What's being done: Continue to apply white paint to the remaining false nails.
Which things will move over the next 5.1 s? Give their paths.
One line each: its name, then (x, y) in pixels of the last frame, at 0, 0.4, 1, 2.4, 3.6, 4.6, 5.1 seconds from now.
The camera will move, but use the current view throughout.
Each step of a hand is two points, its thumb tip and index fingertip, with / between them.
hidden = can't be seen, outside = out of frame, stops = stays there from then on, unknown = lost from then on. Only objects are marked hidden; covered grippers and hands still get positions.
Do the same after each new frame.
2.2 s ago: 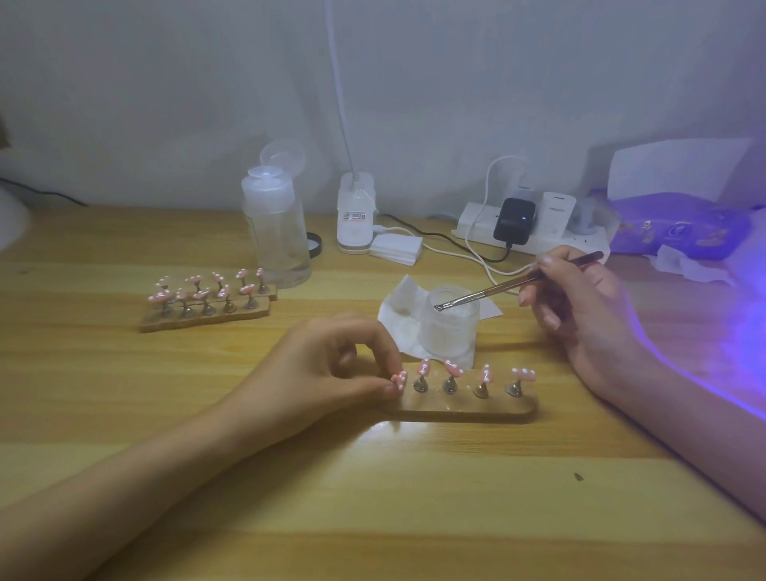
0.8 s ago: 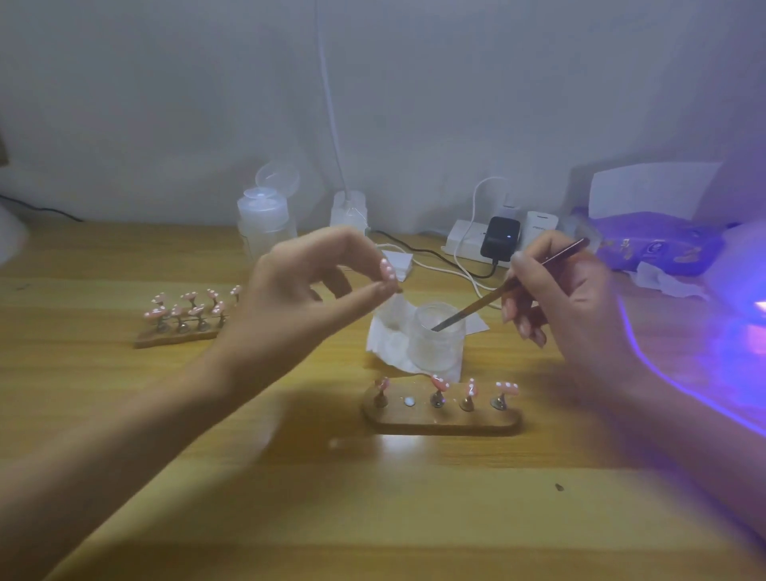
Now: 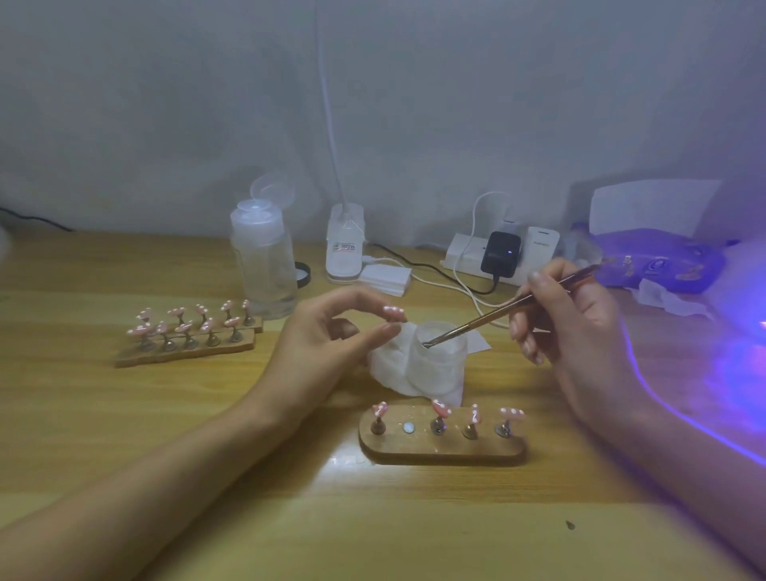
pink false nail on metal peg: (394, 316) (409, 327) (415, 336) stops
left hand: (395, 325)/(400, 320) (405, 337)/(401, 333) (407, 343)/(402, 342) (409, 346)/(405, 345) (408, 347)/(399, 348) (407, 347)/(399, 348) (410, 352)/(399, 351)
right hand: (533, 269)/(532, 297) (539, 282)/(535, 302) (527, 284)/(534, 302) (526, 288)/(533, 304) stops

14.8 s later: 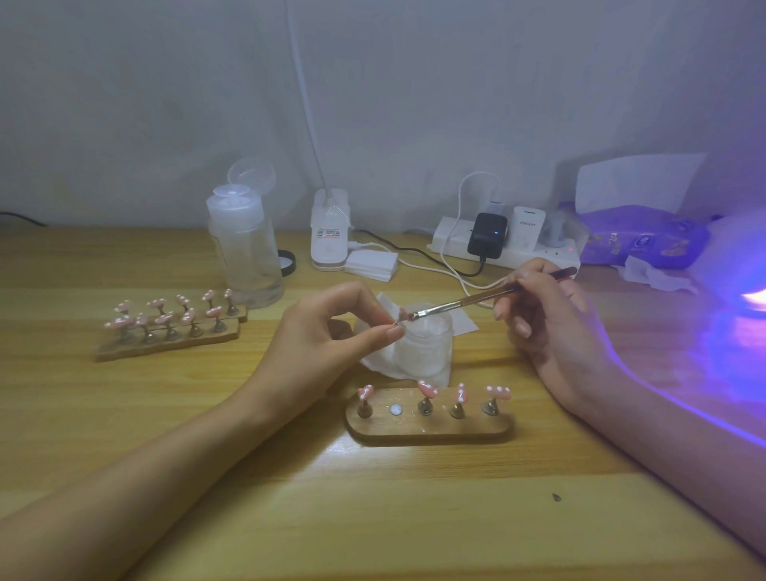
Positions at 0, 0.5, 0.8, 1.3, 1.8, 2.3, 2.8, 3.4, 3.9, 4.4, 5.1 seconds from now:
metallic nail art brush: (493, 294) (488, 295) (489, 293) (493, 287) (495, 290) (489, 294) (485, 294) (488, 292) (493, 290) (492, 295) (535, 281)
right hand: (513, 270)/(518, 284) (508, 270)/(511, 285) (510, 269)/(511, 286) (515, 266)/(520, 284) (516, 266)/(521, 284) (509, 269)/(512, 286) (508, 264)/(511, 286) (510, 266)/(512, 286) (516, 266)/(519, 284) (514, 269)/(513, 285) (563, 257)/(570, 268)

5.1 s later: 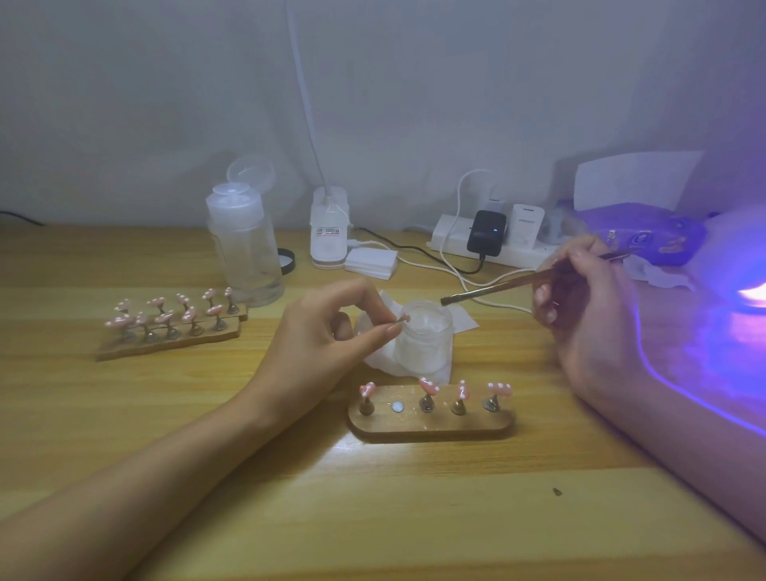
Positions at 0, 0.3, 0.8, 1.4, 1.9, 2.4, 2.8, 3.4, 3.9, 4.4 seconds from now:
metallic nail art brush: (535, 278) (558, 284) (487, 293) (485, 291) (492, 286) (492, 293) (491, 290) (498, 289) (507, 290) (500, 294)
pink false nail on metal peg: (402, 319) (403, 319) (403, 321) (402, 318) (401, 318) (402, 317) (401, 316) (377, 280) (435, 331) (419, 413)
left hand: (402, 326)/(386, 330) (397, 328)/(384, 332) (397, 330)/(385, 332) (397, 329)/(386, 331) (395, 328)/(383, 333) (397, 327)/(383, 334) (395, 327)/(381, 335) (380, 291)/(373, 291) (447, 343)/(438, 338) (428, 422)/(419, 411)
right hand: (563, 254)/(570, 264) (579, 272)/(586, 261) (521, 256)/(515, 279) (514, 258)/(518, 284) (520, 256)/(528, 281) (515, 263)/(527, 287) (517, 256)/(523, 286) (521, 260)/(527, 282) stops

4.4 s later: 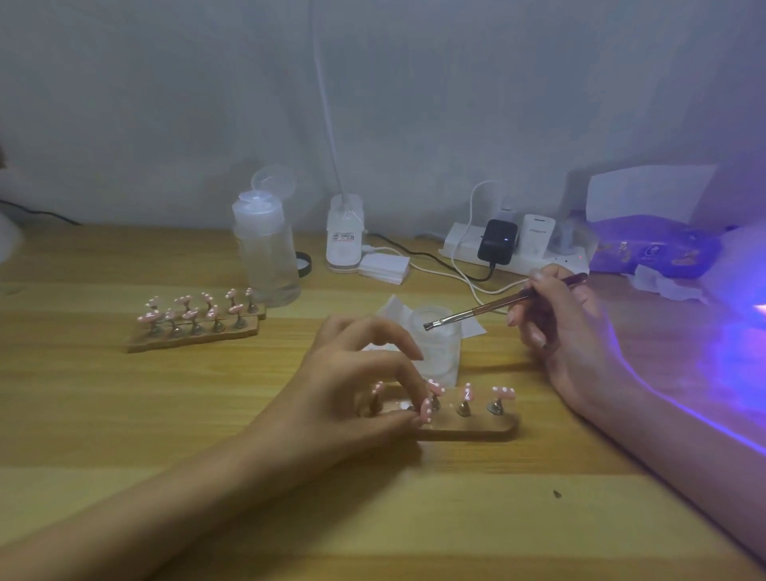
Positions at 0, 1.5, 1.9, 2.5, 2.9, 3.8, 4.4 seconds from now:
metallic nail art brush: (507, 302) (511, 295) (509, 286) (494, 290) (511, 298) (500, 293) (502, 295)
pink false nail on metal peg: (425, 412) (391, 405) stops
pink false nail on metal peg: (434, 394) (428, 407) (411, 303) (407, 300) (395, 301) (413, 322) (414, 323)
left hand: (433, 421)/(424, 410) (431, 411)/(426, 407) (424, 310)/(416, 311) (411, 305)/(405, 308) (394, 306)/(395, 306) (407, 328)/(398, 331) (408, 328)/(396, 333)
right hand: (530, 270)/(535, 290) (540, 264)/(538, 284) (524, 241)/(533, 273) (492, 253)/(501, 282) (539, 262)/(539, 289) (528, 266)/(530, 291) (524, 266)/(534, 291)

